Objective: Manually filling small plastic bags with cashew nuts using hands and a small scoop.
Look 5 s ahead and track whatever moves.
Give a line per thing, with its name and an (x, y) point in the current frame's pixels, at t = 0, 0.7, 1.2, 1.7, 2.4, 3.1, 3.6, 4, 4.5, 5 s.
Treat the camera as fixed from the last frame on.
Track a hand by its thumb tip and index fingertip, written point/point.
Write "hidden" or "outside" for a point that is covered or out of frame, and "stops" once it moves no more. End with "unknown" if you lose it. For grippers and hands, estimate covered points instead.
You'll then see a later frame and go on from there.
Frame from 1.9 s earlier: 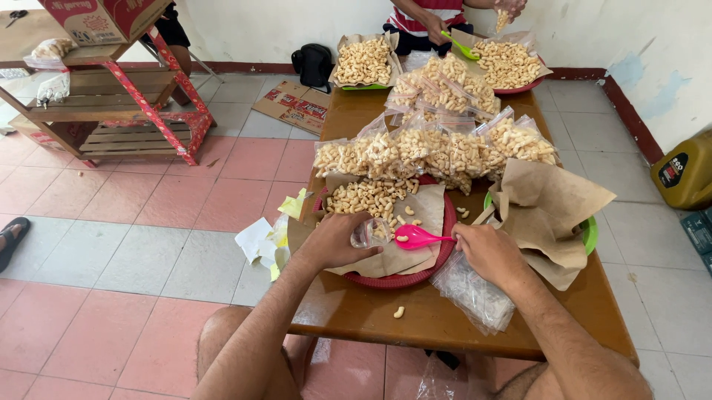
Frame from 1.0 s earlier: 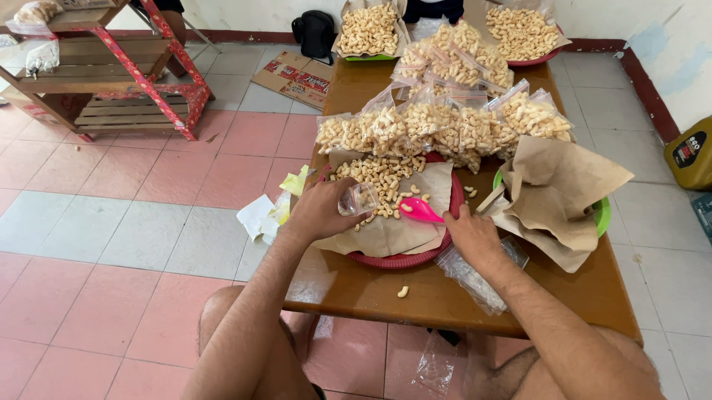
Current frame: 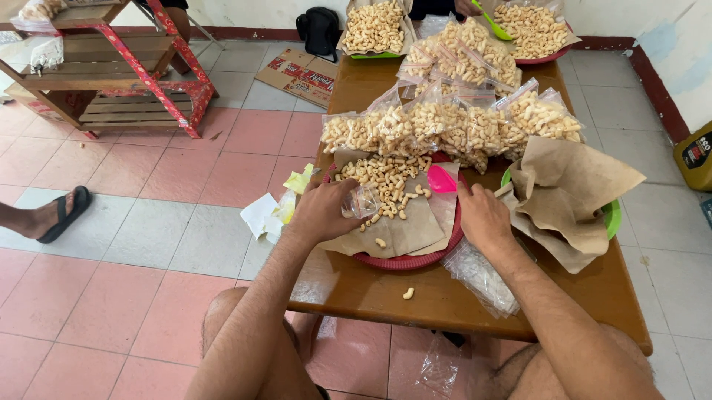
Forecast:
pink plastic scoop: (443, 180) (429, 205) (434, 184) (415, 191) (411, 176) (404, 204) (412, 170) (428, 179) (395, 214) (406, 188)
small clear plastic bag: (362, 202) (362, 203) (363, 201) (362, 200) (366, 193) (386, 205) (380, 188) (369, 178) (353, 187) (361, 182)
left hand: (366, 219)/(358, 187) (366, 219)/(359, 188) (365, 219)/(357, 187) (365, 217)/(357, 186) (370, 211)/(359, 183) (398, 221)/(392, 177) (396, 200)/(380, 175) (387, 183)/(369, 145) (334, 155)/(337, 145) (385, 200)/(359, 176)
right hand: (468, 208)/(461, 189) (455, 221)/(445, 213) (450, 213)/(443, 197) (427, 207)/(417, 202) (449, 200)/(431, 187) (432, 223)/(420, 210) (450, 205)/(438, 186) (459, 198)/(451, 189) (416, 225)/(409, 224) (442, 208)/(425, 198)

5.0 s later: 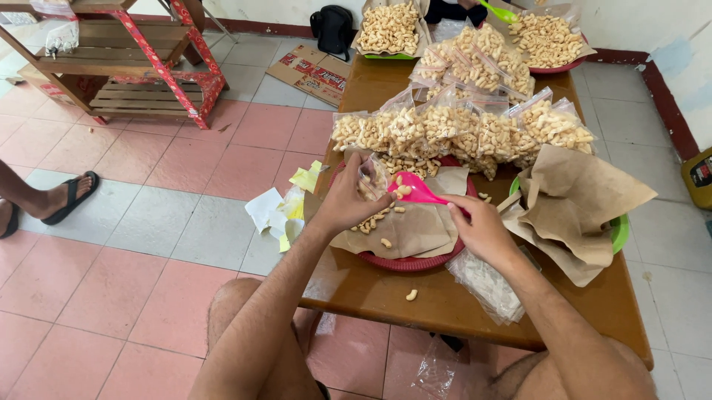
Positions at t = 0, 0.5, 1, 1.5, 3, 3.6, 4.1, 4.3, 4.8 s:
pink plastic scoop: (416, 190) (424, 174) (425, 236) (383, 220) (434, 161) (385, 226) (413, 174) (422, 160) (423, 160)
small clear plastic bag: (373, 181) (394, 187) (374, 173) (363, 171) (392, 192) (367, 182) (377, 188) (383, 194) (393, 186)
left hand: (395, 201)/(371, 176) (412, 207)/(391, 177) (400, 173)/(385, 157) (389, 170)/(375, 156) (410, 212)/(400, 189) (363, 152)/(366, 139) (399, 203)/(389, 189) (404, 209)/(391, 192) (413, 204)/(400, 184)
right hand: (451, 212)/(435, 201) (460, 214)/(449, 191) (454, 240)/(445, 239) (404, 220)/(397, 222) (471, 195)/(464, 177) (409, 222)/(403, 225) (440, 192)/(430, 186) (456, 186)/(447, 171) (458, 193)/(453, 174)

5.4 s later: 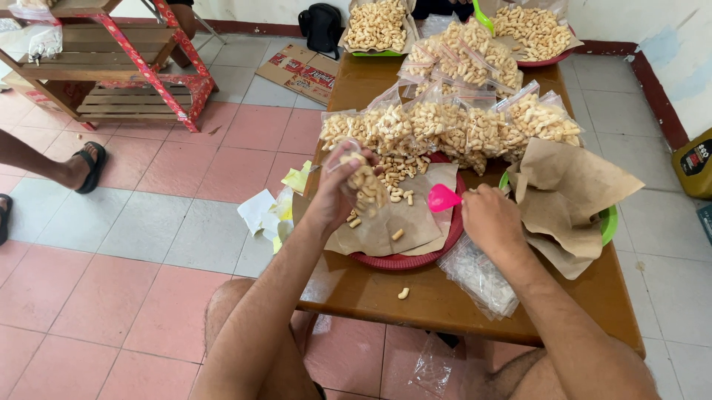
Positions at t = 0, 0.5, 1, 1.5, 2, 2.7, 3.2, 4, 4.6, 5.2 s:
pink plastic scoop: (444, 198) (399, 203) (413, 163) (426, 157) (389, 217) (407, 159) (406, 165) (404, 212) (400, 186) (414, 151)
small clear plastic bag: (362, 180) (353, 180) (373, 187) (378, 185) (354, 177) (361, 186) (375, 188) (354, 174) (352, 176) (368, 185)
left hand: (358, 161)/(361, 144) (365, 167)/(358, 147) (389, 206)/(380, 185) (399, 200)/(393, 176) (352, 157)/(352, 140) (379, 201)/(373, 181) (392, 205)/(386, 182) (376, 174)/(366, 151) (377, 173)/(366, 152) (386, 197)/(377, 179)
right hand: (463, 209)/(465, 210) (422, 210)/(414, 208) (454, 190)/(441, 175) (462, 188)/(453, 172) (412, 218)/(407, 221) (446, 185)/(431, 171) (448, 199)/(433, 179) (427, 204)/(420, 205) (426, 197)/(413, 188) (458, 185)/(440, 164)

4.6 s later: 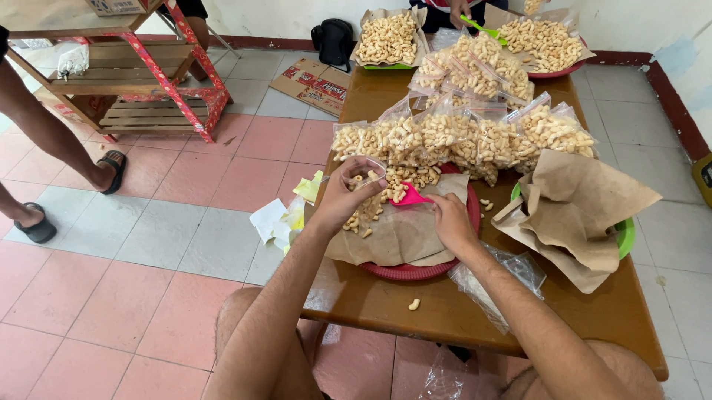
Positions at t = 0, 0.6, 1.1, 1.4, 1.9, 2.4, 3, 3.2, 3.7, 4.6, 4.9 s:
pink plastic scoop: (411, 197) (425, 163) (417, 162) (429, 180) (417, 194) (413, 195) (427, 178) (420, 181) (443, 195) (448, 224) (452, 201)
small clear plastic bag: (364, 187) (380, 196) (385, 194) (378, 191) (353, 179) (350, 182) (385, 197) (390, 196) (388, 192) (364, 184) (363, 184)
left hand: (389, 185)/(377, 163) (397, 208)/(388, 190) (401, 209)/(392, 183) (394, 191)/(388, 165) (369, 174)/(362, 145) (372, 180)/(363, 157) (399, 210)/(391, 185) (408, 212)/(399, 183) (404, 207)/(404, 175) (381, 179)/(366, 162) (381, 183)/(367, 164)
right hand: (436, 208)/(424, 199) (469, 197)/(451, 176) (464, 200)/(447, 178) (461, 204)/(448, 188) (436, 214)/(428, 207) (437, 212)/(425, 203) (475, 206)/(459, 188) (465, 211)/(447, 192) (479, 219)/(466, 209) (471, 231)/(463, 226) (470, 222)/(466, 208)

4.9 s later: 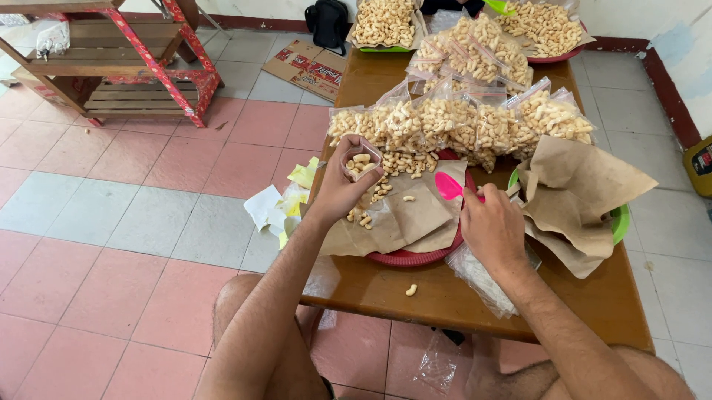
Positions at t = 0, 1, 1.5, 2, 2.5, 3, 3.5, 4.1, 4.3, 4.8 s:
pink plastic scoop: (451, 187) (404, 191) (404, 197) (388, 204) (435, 205) (383, 208) (419, 155) (423, 153) (435, 149) (403, 227)
small clear plastic bag: (363, 169) (362, 170) (358, 171) (359, 173) (355, 173) (357, 173) (364, 174) (377, 174) (376, 179) (367, 177)
left hand: (380, 168)/(366, 148) (377, 170)/(367, 148) (374, 172)/(363, 148) (378, 174)/(367, 149) (373, 173)/(363, 148) (374, 172)/(365, 148) (383, 184)/(371, 158) (392, 188)/(383, 161) (391, 188)/(379, 173) (381, 172)/(369, 145)
right hand: (468, 208)/(465, 194) (432, 220)/(417, 204) (430, 218)/(422, 206) (413, 227)/(401, 216) (460, 212)/(450, 209) (412, 209)/(402, 206) (463, 180)/(450, 164) (469, 183)/(454, 163) (481, 175)/(467, 158) (433, 219)/(425, 219)

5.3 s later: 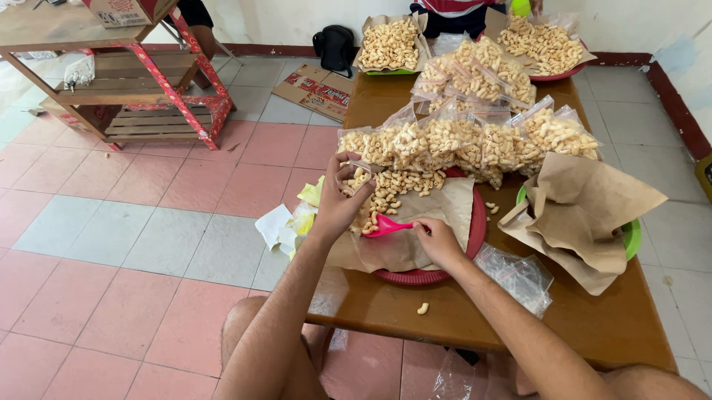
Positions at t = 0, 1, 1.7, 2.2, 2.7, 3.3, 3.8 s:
pink plastic scoop: (388, 227) (438, 192) (421, 199) (442, 214) (437, 233) (480, 235) (480, 235)
small clear plastic bag: (358, 189) (397, 204) (393, 208) (390, 203) (390, 197) (428, 215) (427, 219)
left hand: (371, 182)/(355, 156) (415, 223)/(403, 186) (414, 216)/(403, 182) (408, 211)/(402, 176) (414, 211)/(396, 170) (431, 227)/(423, 194) (435, 230)/(426, 209)
right hand: (414, 224)/(406, 223) (483, 216)/(467, 201) (470, 225)/(454, 207) (477, 225)/(465, 220) (462, 245)/(462, 222) (424, 238)/(422, 212) (422, 238)/(421, 223)

